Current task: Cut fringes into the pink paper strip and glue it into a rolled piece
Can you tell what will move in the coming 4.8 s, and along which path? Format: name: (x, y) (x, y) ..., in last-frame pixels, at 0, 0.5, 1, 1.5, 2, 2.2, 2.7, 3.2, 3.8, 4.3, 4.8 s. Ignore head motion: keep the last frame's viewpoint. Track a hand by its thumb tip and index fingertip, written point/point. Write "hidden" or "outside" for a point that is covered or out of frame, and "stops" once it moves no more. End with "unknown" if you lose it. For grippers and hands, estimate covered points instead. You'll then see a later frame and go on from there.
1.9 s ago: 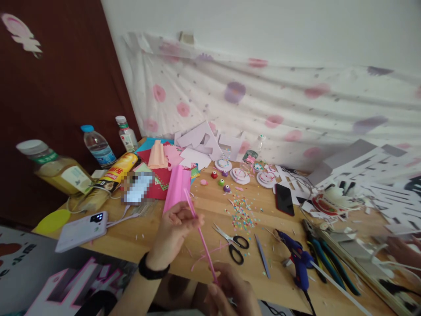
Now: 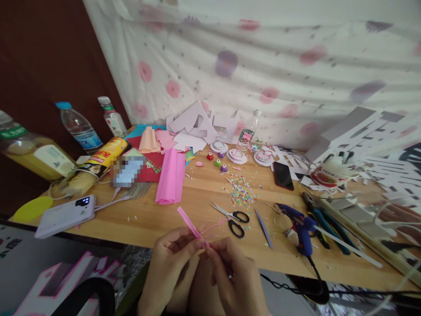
long pink paper strip: (199, 236) (201, 241) (201, 244) (200, 245) (195, 244) (194, 244) (199, 248) (197, 248) (194, 245) (193, 242) (193, 241)
left hand: (207, 240)/(204, 240) (203, 240)/(201, 238) (199, 241)/(197, 241) (200, 243)/(195, 237) (197, 243)/(190, 232) (197, 246)/(189, 238) (197, 244)/(196, 242) (197, 246)/(196, 247) (188, 233)/(186, 235) (187, 231)/(185, 237) (183, 226)/(179, 229)
right hand: (207, 246)/(204, 258) (208, 248)/(204, 258) (207, 252)/(202, 260) (204, 254)/(202, 261) (205, 255)/(197, 258) (203, 257)/(196, 250) (205, 260)/(195, 259) (202, 257)/(195, 257) (201, 254)/(196, 259) (199, 251)/(193, 256) (198, 250)/(194, 255)

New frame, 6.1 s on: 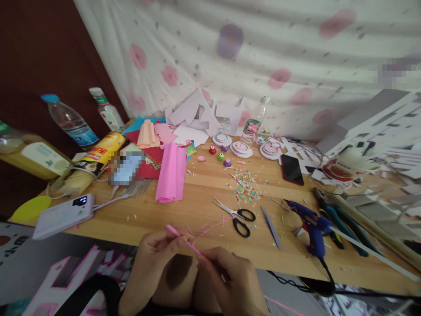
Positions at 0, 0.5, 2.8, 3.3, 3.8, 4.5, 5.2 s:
long pink paper strip: (194, 249) (193, 252) hidden hidden hidden (195, 242) (198, 239)

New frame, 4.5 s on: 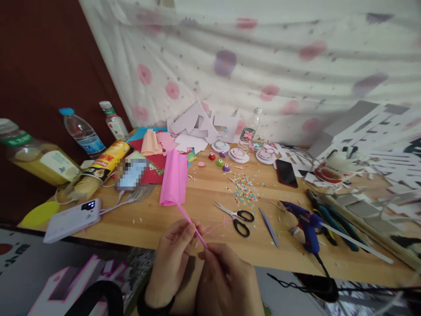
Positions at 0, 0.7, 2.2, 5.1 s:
long pink paper strip: (200, 238) (202, 236) (202, 228) (171, 196)
left hand: (195, 226)/(194, 225) (198, 223)/(199, 224) (199, 213)/(201, 217) (173, 201)/(173, 194)
right hand: (206, 253)/(198, 253) (208, 254)/(201, 253) (206, 237)/(201, 245) (294, 220)/(301, 234)

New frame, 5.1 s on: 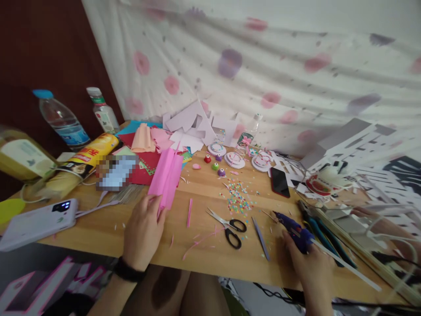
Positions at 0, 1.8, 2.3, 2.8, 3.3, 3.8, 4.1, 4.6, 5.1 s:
long pink paper strip: (161, 200) (156, 222) stops
blue hot glue gun: (298, 233) hidden (201, 204) (202, 198) (203, 193) (204, 187) (205, 187) (205, 185) (205, 183)
left hand: (163, 207)/(163, 198) (190, 249)/(187, 229) (191, 249)/(188, 228) (190, 249)/(187, 228) stops

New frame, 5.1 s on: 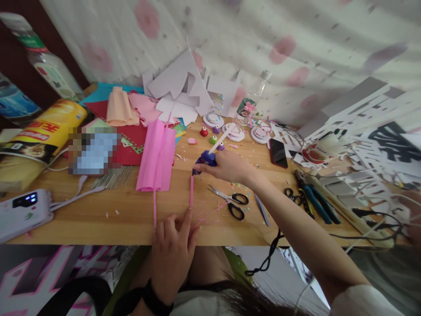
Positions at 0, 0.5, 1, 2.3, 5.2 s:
long pink paper strip: (155, 205) (155, 205) (155, 194) (287, 187) hidden
blue hot glue gun: (208, 159) (229, 146) (298, 188) hidden (296, 192)
left hand: (194, 226)/(189, 210) (193, 228)/(192, 212) (155, 201)/(148, 211) (271, 271)/(264, 273) (96, 176)/(66, 159)
right hand: (191, 166)/(205, 170) (211, 149)/(214, 160) (283, 183)/(277, 186) (287, 109)/(270, 131) unknown

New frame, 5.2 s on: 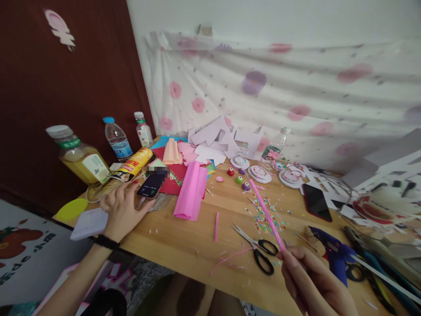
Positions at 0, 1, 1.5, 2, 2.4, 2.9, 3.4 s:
long pink paper strip: hidden hidden hidden (246, 247) (254, 259) (245, 260) (246, 261)
left hand: (150, 198)/(139, 184) (153, 193)/(140, 181) (154, 197)/(141, 183) (203, 226)/(196, 236) (207, 214)/(207, 221) (217, 214)/(214, 224) (219, 213)/(215, 222)

